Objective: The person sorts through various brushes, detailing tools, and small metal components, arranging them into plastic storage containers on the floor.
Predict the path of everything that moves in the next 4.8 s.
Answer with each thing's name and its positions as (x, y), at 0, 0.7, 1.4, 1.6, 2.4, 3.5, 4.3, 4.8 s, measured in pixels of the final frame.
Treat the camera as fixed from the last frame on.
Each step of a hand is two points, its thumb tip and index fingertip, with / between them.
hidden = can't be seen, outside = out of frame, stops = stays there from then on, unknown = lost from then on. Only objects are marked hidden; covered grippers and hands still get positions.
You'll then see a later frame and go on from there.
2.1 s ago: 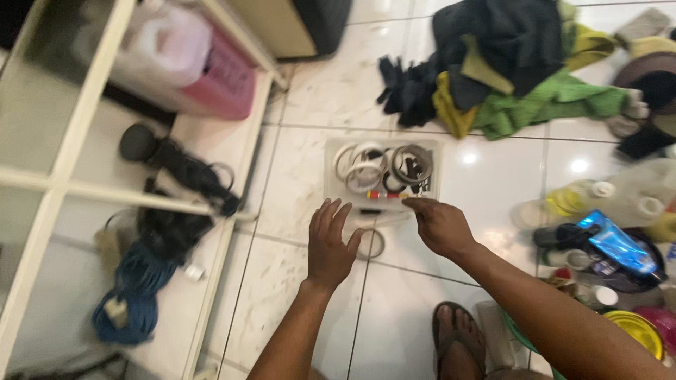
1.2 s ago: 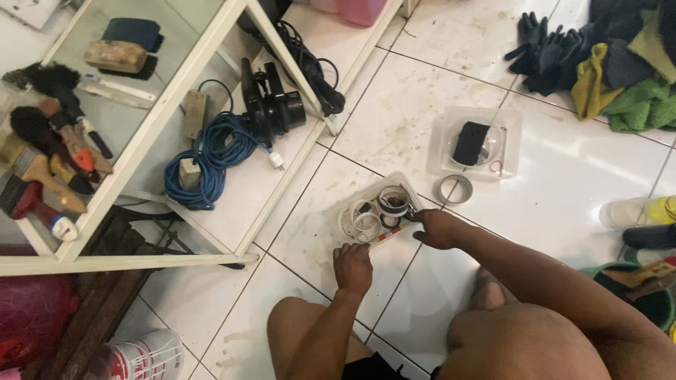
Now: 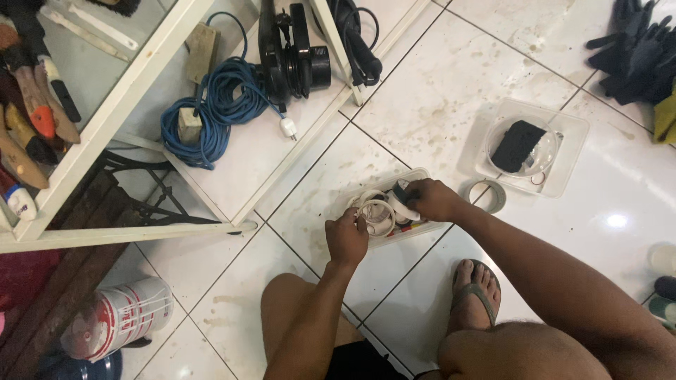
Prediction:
wide translucent tape roll: (486, 196) (486, 196) (486, 196) (486, 196) (486, 196) (477, 194) (407, 167) (402, 180)
dark green tape roll: (405, 197) (401, 199) (402, 209) (398, 207) (396, 216) (400, 218) (397, 202) (389, 202)
thin white tape roll: (377, 217) (370, 204) (371, 202) (373, 201) (371, 203) (354, 195) stops
left hand: (360, 217)/(358, 210) (370, 209)/(364, 206) (374, 216)/(370, 206) (370, 214)/(368, 207) (372, 217)/(368, 212) (418, 242)/(400, 215) (407, 205)/(394, 188) (399, 209)/(387, 188)
right hand: (408, 202)/(405, 196) (406, 208)/(403, 201) (413, 213)/(410, 205) (407, 214)/(406, 210) (394, 227)/(398, 228) (465, 209)/(468, 204) (424, 187)/(424, 179) (413, 196)/(407, 180)

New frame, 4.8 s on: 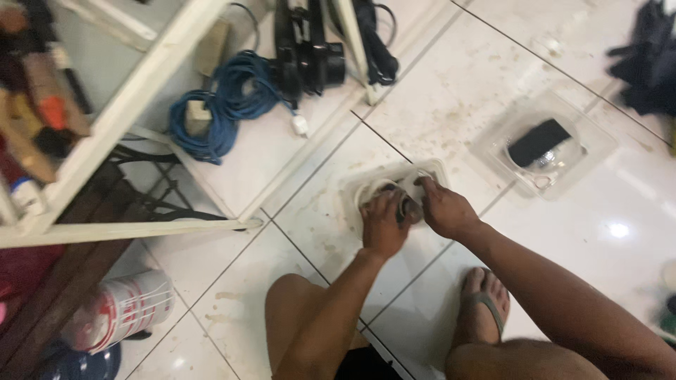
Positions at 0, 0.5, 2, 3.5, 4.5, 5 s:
wide translucent tape roll: (417, 184) (409, 191) (413, 195) (414, 193) (401, 219) (401, 219)
dark green tape roll: (402, 206) (404, 206) (405, 211) (405, 214) (377, 242) (377, 242)
thin white tape roll: (371, 195) (371, 195) (368, 204) (371, 203) (320, 253) (320, 253)
left hand: (412, 214)/(401, 191) (413, 212)/(396, 187) (379, 210)/(368, 197) (410, 223)/(396, 209) (388, 237)/(385, 242) (380, 234)/(381, 231)
right hand: (427, 201)/(422, 185) (428, 203)/(413, 187) (432, 204)/(426, 194) (430, 203)/(420, 191) (442, 225)/(442, 226) (438, 221)/(431, 218)

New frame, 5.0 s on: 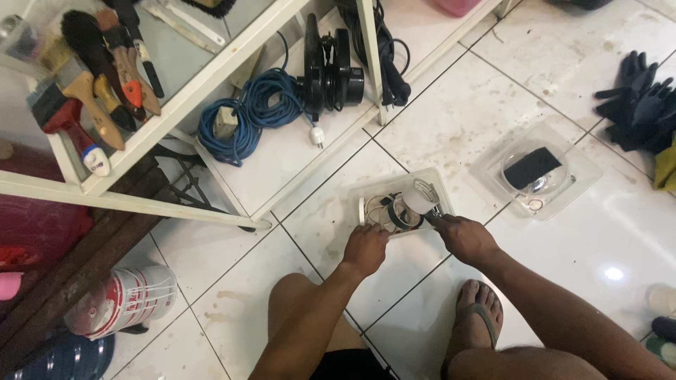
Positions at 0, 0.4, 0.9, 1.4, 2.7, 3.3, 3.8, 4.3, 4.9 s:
clear plastic container of tape rolls: (402, 205) (391, 174) (372, 132) (316, 93) outside outside outside outside outside
left hand: (385, 238)/(385, 237) (370, 212)/(366, 207) (345, 184)/(338, 177) (288, 166)/(276, 150) outside outside outside (146, 8)/outside (136, 3)/outside
right hand: (439, 228)/(433, 225) (436, 202)/(433, 195) (436, 163)/(430, 151) (417, 117)/(412, 108) outside outside outside outside outside

